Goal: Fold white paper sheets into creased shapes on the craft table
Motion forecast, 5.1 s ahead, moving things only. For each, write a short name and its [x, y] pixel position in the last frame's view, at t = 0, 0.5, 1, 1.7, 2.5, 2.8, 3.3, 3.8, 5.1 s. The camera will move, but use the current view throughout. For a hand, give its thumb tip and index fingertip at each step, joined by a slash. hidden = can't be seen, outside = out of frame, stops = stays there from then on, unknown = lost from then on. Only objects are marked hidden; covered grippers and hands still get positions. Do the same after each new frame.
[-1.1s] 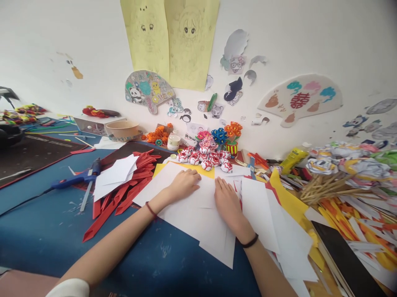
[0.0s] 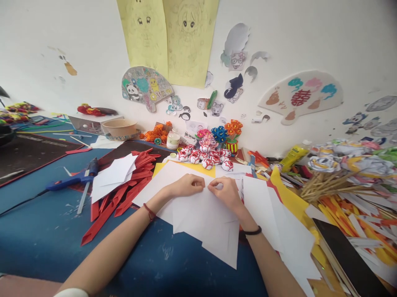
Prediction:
white paper sheet: [202, 210] [207, 195] [203, 209] [205, 219] [196, 189] [193, 204] [197, 203] [208, 192] [201, 224]
left hand: [200, 188]/[202, 192] [176, 175]/[173, 180] [197, 187]/[195, 191] [200, 190]/[200, 193] [185, 172]/[184, 176] [184, 187]/[185, 191] [199, 183]/[196, 190] [181, 178]/[177, 184] [197, 191]/[197, 193]
right hand: [209, 186]/[208, 188] [225, 181]/[224, 182] [212, 192]/[211, 193] [209, 195]/[215, 200] [215, 179]/[216, 169] [212, 183]/[214, 182] [217, 176]/[225, 187] [232, 175]/[234, 184] [204, 193]/[204, 197]

